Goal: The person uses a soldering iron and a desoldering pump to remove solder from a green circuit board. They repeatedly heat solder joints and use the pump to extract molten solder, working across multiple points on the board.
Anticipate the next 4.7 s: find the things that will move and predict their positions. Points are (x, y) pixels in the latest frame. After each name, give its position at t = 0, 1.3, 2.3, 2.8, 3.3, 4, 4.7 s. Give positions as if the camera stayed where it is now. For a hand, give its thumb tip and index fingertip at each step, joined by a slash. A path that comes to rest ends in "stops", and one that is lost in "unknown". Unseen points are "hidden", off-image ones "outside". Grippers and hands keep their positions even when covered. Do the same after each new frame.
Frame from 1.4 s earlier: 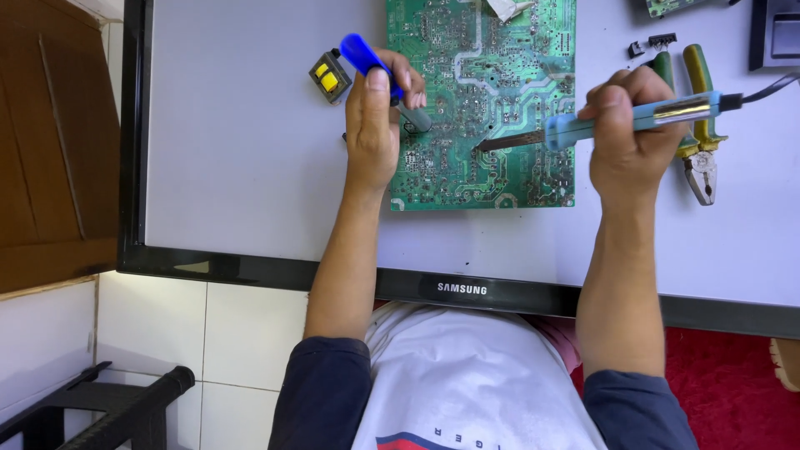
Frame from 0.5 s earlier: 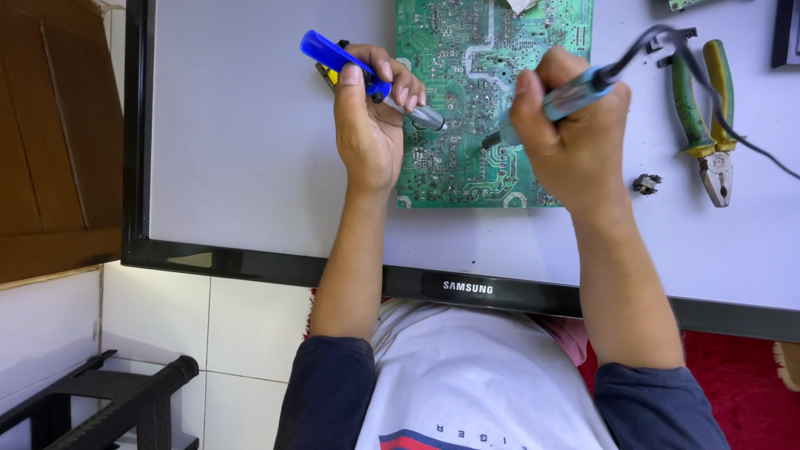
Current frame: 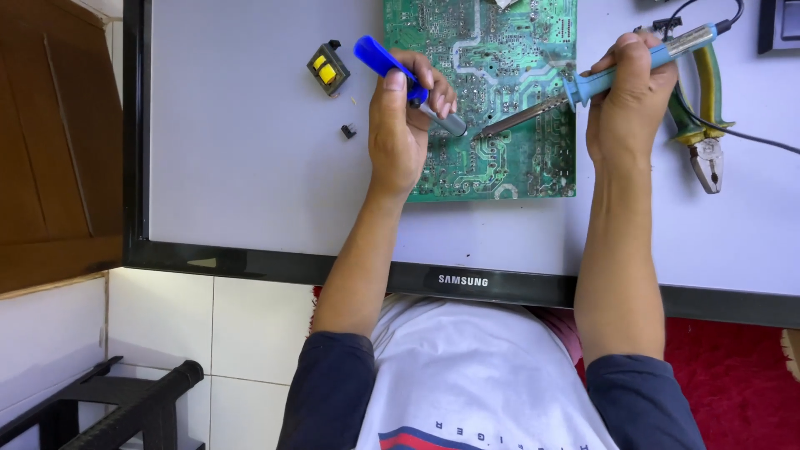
light blue soldering iron: (600, 82) (594, 92) (593, 108) (585, 97) (581, 101) (619, 112) (607, 106)
blue and grey desoldering pump: (414, 91) (400, 88) (408, 82) (405, 92) (418, 96) (440, 105) (403, 92)
left hand: (401, 74)/(428, 88) (419, 100)/(428, 100) (403, 76)/(433, 87) (392, 77)/(419, 96) (410, 80)/(435, 99) (435, 91)/(459, 110) (396, 93)/(423, 96)
right hand: (626, 38)/(627, 53) (628, 47)/(620, 62) (604, 63)/(599, 100) (607, 46)/(598, 87) (598, 56)/(588, 96) (657, 67)/(652, 86) (644, 65)/(637, 84)

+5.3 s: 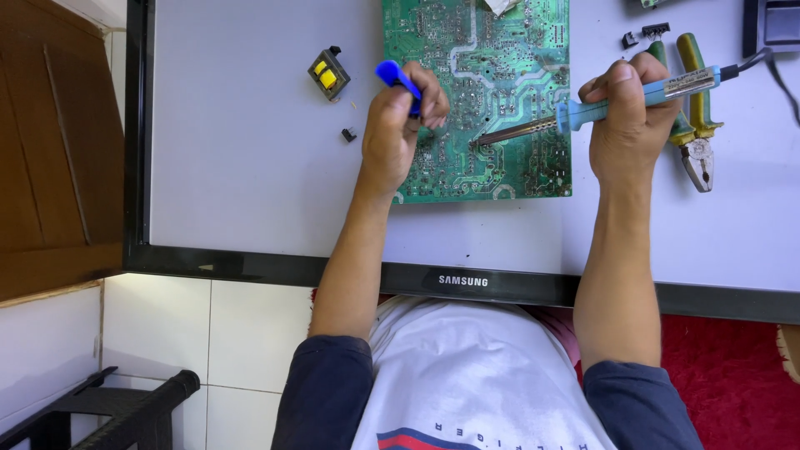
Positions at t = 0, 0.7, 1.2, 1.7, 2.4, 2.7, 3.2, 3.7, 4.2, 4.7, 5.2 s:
light blue soldering iron: (594, 110) (543, 108) (563, 81) (583, 81) (588, 96) (583, 97) (594, 99) (598, 100) (595, 109) (599, 110) (592, 109)
blue and grey desoldering pump: (411, 103) (406, 94) (401, 92) (411, 98) (426, 103) (424, 104) (430, 107) (461, 107) (408, 100) stops
left hand: (413, 88)/(426, 112) (404, 82)/(426, 97) (394, 77)/(416, 90) (406, 84)/(425, 98) (421, 90)/(439, 104) (419, 90)/(436, 104) (428, 94)/(447, 110) (483, 112)/(486, 112) (395, 106)/(427, 109) (412, 83)/(431, 113) (411, 90)/(435, 104)
right hand: (619, 63)/(616, 94) (529, 74)/(567, 114) (582, 34)/(603, 76) (609, 39)/(616, 53) (606, 58)/(608, 81) (605, 63)/(604, 77) (618, 55)/(619, 73) (626, 55)/(624, 72) (623, 62)/(619, 90) (623, 65)/(625, 93) (618, 62)/(615, 89)

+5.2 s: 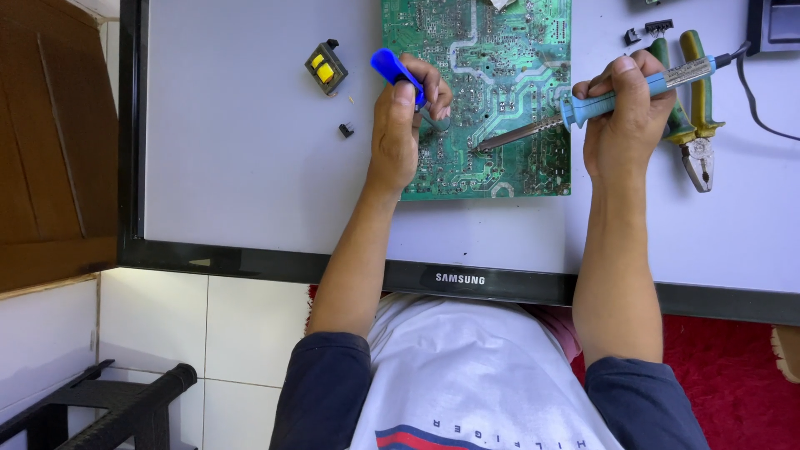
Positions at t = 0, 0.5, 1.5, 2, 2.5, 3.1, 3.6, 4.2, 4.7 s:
light blue soldering iron: (594, 108) (594, 110) (589, 102) (606, 101) (585, 105) (567, 126) (511, 149) (524, 138) (515, 142)
blue and grey desoldering pump: (412, 96) (414, 91) (436, 107) (461, 110) (405, 105) (417, 99) (400, 98) (385, 90) (385, 88)
left hand: (410, 87)/(434, 101) (411, 81)/(435, 99) (432, 93)/(452, 113) (481, 118)/(486, 119) (353, 112)/(415, 126) (418, 88)/(431, 112) (386, 78)/(411, 107) (375, 75)/(392, 90) (377, 74)/(397, 87)
right hand: (621, 61)/(617, 88) (619, 62)/(617, 93) (611, 60)/(613, 82) (634, 56)/(630, 80) (609, 62)/(609, 86) (571, 85)/(582, 132) (490, 107)/(519, 151) (508, 101)/(540, 145) (496, 103)/(534, 147)

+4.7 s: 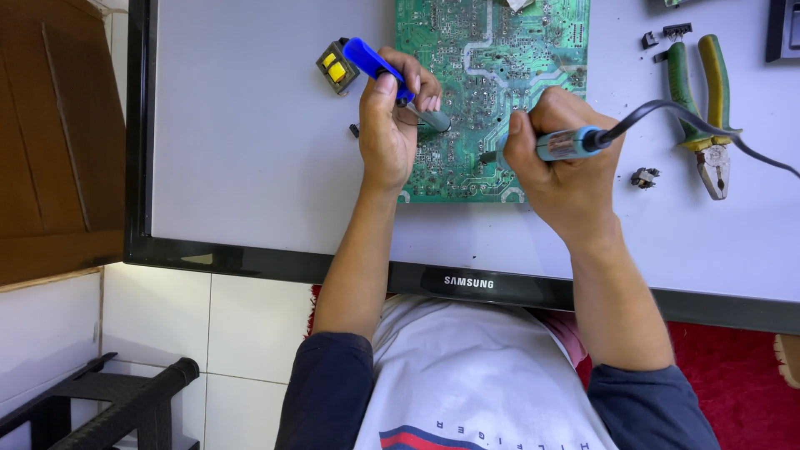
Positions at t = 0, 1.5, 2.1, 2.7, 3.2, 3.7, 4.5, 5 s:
light blue soldering iron: (532, 149) (624, 105) (609, 115) (608, 126) (561, 149) (538, 166) (622, 129) (629, 131)
blue and grey desoldering pump: (400, 91) (470, 121) (400, 101) (417, 92) (414, 86) (410, 94) (455, 115) (482, 124)
left hand: (393, 77)/(412, 90) (480, 142)/(490, 127) (357, 108)/(415, 116) (414, 77)/(432, 96) (409, 74)/(434, 82) (394, 75)/(424, 91) (453, 99)/(473, 118) (503, 139)/(505, 136)
right hand: (514, 109)/(552, 155) (671, 68)/(654, 76) (645, 70)/(637, 85) (644, 79)/(634, 114) (564, 106)/(583, 159) (512, 133)/(549, 165) (658, 81)/(644, 110) (672, 85)/(653, 108)

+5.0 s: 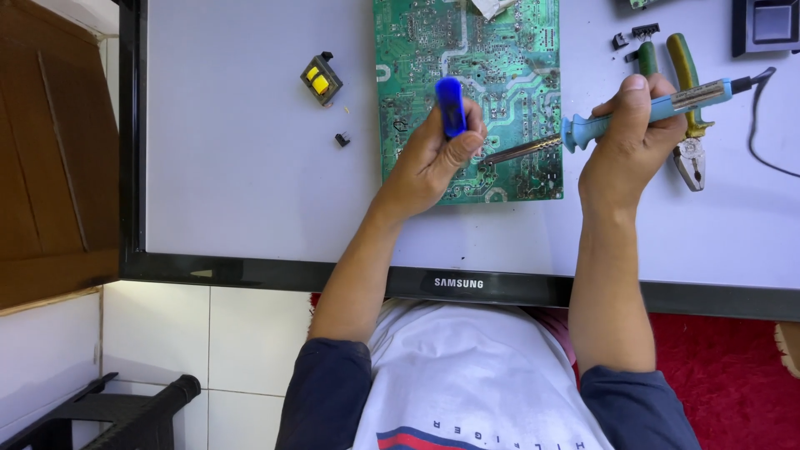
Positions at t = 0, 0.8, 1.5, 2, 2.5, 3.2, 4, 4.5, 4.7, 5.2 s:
light blue soldering iron: (601, 126) (588, 130) (540, 155) (514, 168) (511, 157) (574, 106) (609, 106) (588, 117) (575, 120) (571, 135)
blue and grey desoldering pump: (456, 125) (378, 115) (387, 95) (400, 89) (368, 91) (421, 112) (442, 118) (378, 113) (375, 103) (383, 92)
left hand: (476, 137)/(480, 136) (339, 115)/(394, 133) (369, 89)/(408, 96) (396, 81)/(423, 82) (348, 73)/(379, 77) (412, 95)/(439, 102) (466, 134)/(468, 126) (325, 111)/(395, 130) (335, 92)/(386, 115) (366, 81)/(400, 89)
right hand: (638, 80)/(622, 103) (618, 87)/(610, 117) (536, 119)/(541, 163) (481, 138)/(519, 173) (486, 123)/(526, 161) (600, 60)/(589, 78) (648, 62)/(637, 81) (617, 71)/(613, 83) (603, 75)/(601, 89) (586, 87)/(591, 123)

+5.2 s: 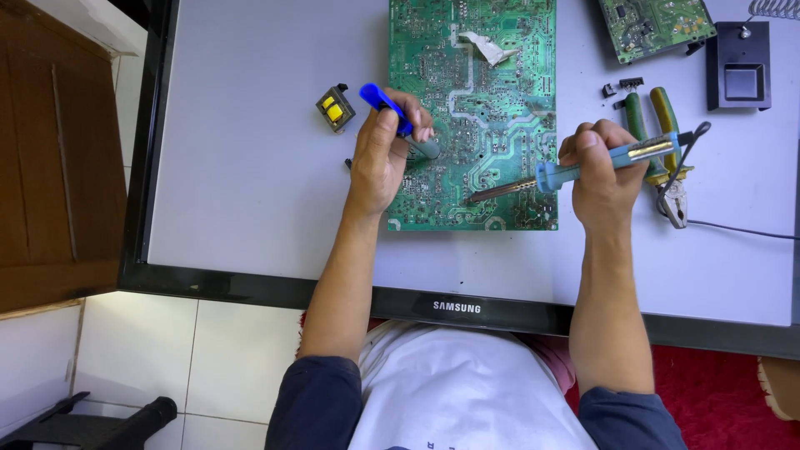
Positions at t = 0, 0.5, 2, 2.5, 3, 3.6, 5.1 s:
light blue soldering iron: (569, 172) (532, 189) (594, 164) (598, 160) (586, 144) (585, 137) (605, 132)
blue and grey desoldering pump: (401, 125) (431, 127) (460, 169) (458, 157) (399, 138) (428, 114) (408, 129)
left hand: (387, 114)/(417, 124) (430, 132)/(460, 128) (456, 167)/(484, 176) (477, 172)/(487, 165) (346, 137)/(415, 151) (425, 109)/(449, 117) (405, 124)/(426, 136)
right hand: (583, 131)/(587, 163) (513, 159)/(547, 196) (619, 124)/(615, 133) (626, 119)/(620, 129) (638, 117)/(604, 129) (605, 117)/(608, 120) (635, 119)/(645, 123)

